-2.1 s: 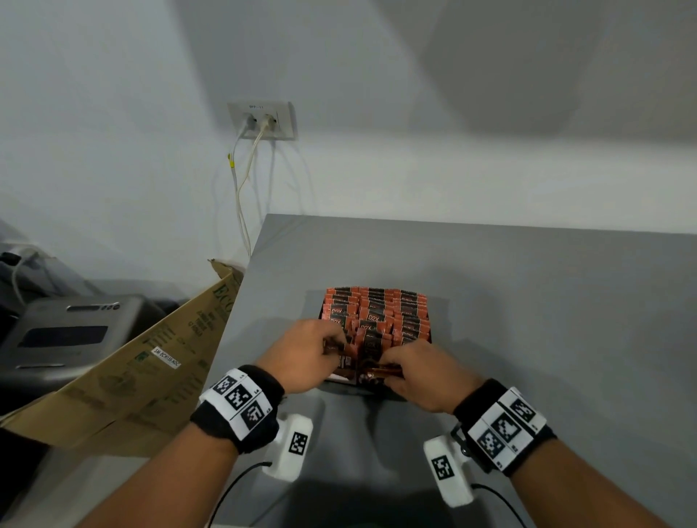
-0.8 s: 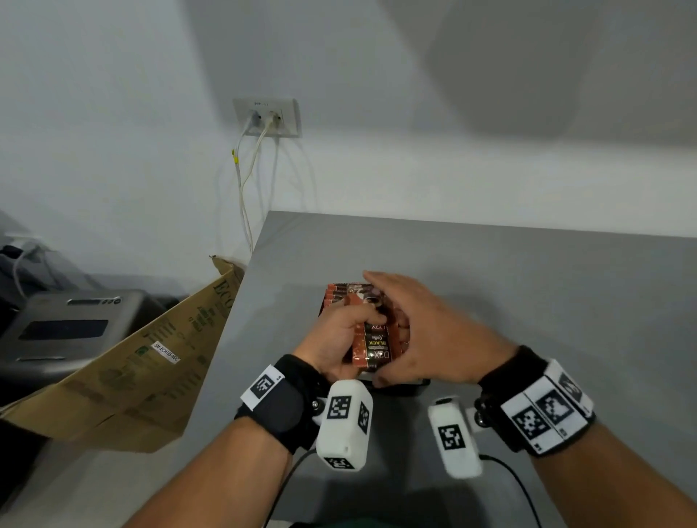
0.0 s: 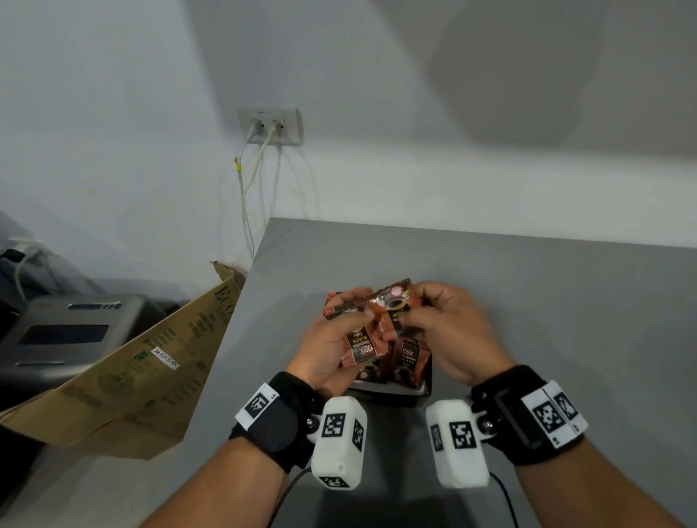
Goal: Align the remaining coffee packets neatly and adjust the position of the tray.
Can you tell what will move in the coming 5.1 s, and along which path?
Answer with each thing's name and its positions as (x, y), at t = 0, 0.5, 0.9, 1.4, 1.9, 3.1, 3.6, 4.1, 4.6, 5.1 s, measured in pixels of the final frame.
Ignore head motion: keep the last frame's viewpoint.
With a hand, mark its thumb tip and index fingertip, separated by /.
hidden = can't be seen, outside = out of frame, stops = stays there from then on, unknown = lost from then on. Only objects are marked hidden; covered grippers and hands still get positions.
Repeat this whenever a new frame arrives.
bunch of orange-black coffee packets: (363, 330) (360, 318) (363, 319) (370, 315) (365, 319) (365, 304) (360, 314) (351, 315) (371, 331) (372, 336)
orange-black coffee packet: (396, 300) (396, 300) (400, 324) (424, 297) (425, 296) (421, 304) (425, 306) (400, 318) (395, 315) (390, 313)
left hand: (372, 312)/(371, 295) (384, 322)/(380, 293) (383, 317)/(375, 288) (386, 330)/(376, 296) (372, 319)/(373, 288) (376, 317)/(365, 289) (367, 318)/(361, 283) (369, 317)/(368, 292) (379, 301)/(399, 306) (381, 336)/(392, 317)
right hand: (398, 321)/(392, 310) (389, 307)/(391, 297) (396, 323)/(390, 310) (418, 292)/(414, 291) (424, 293)/(413, 283) (419, 298)/(402, 288) (425, 301)/(409, 290) (399, 310)/(382, 300) (367, 317)/(367, 300) (365, 366)/(349, 291)

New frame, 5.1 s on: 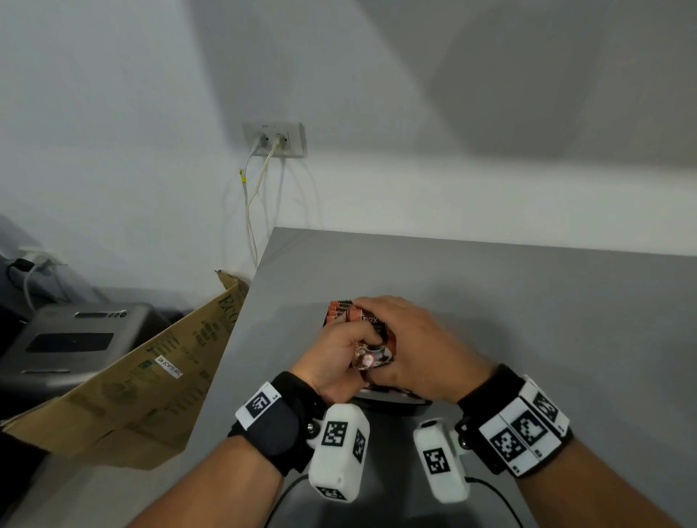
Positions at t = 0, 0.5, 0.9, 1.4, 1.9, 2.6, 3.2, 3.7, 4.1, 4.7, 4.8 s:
bunch of orange-black coffee packets: (372, 344) (341, 317) (328, 326) (341, 335) (322, 323) (323, 331) (335, 327) (297, 326) (302, 331) (303, 322) (302, 321)
orange-black coffee packet: hidden hidden hidden hidden (384, 349) (368, 354) hidden hidden hidden hidden hidden
orange-black coffee packet: hidden hidden hidden hidden hidden hidden hidden (338, 354) (341, 352) (354, 340) (350, 354)
left hand: (382, 344)/(393, 325) (371, 320)/(362, 294) (350, 328)/(350, 314) (349, 350)/(359, 320) (341, 326)/(341, 308) (339, 344)/(342, 321) (350, 350)/(356, 321) (316, 330)/(314, 313) (314, 343)/(322, 326) (322, 324)/(321, 311) (314, 330)/(317, 311)
right hand: (366, 374)/(350, 300) (401, 308)/(397, 307) (416, 365)/(408, 363) (416, 357)/(412, 349) (391, 337)/(387, 332) (383, 355)/(371, 350) (358, 329)/(350, 320) (354, 352)/(342, 349) (343, 354)/(342, 350) (363, 330)/(359, 326) (362, 343)/(353, 338)

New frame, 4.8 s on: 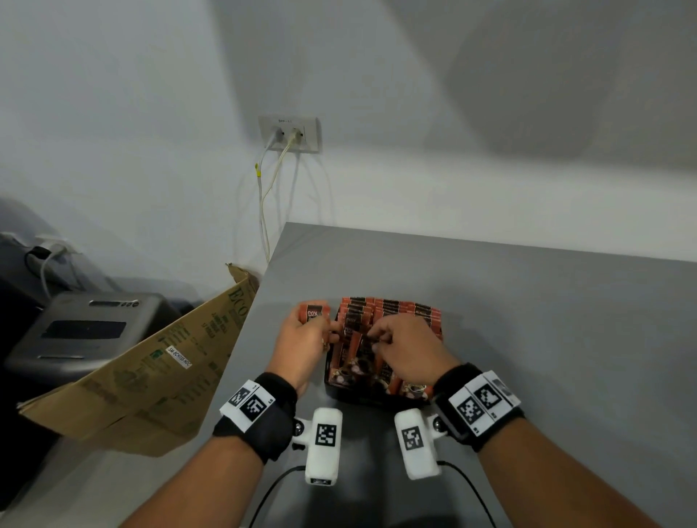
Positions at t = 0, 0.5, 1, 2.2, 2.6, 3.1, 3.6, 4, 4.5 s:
bunch of orange-black coffee packets: (315, 316) (328, 326) (335, 323) hidden hidden hidden hidden hidden hidden
orange-black coffee packet: (362, 351) (349, 357) (391, 339) (414, 335) hidden hidden hidden hidden hidden
left hand: (327, 325)/(330, 307) (341, 338)/(339, 322) (358, 332)/(355, 316) (378, 343)/(378, 321) (360, 341)/(364, 330) (356, 357)/(371, 344) (355, 353)/(368, 330) (384, 349)/(377, 314) (379, 328)/(370, 292)
right hand: (373, 340)/(364, 335) (356, 363)/(350, 351) (405, 329)/(403, 326) (427, 332)/(425, 329) (433, 377)/(423, 368) (424, 380)/(423, 369) (417, 368)/(419, 347) (399, 351)/(416, 316) (398, 332)/(419, 299)

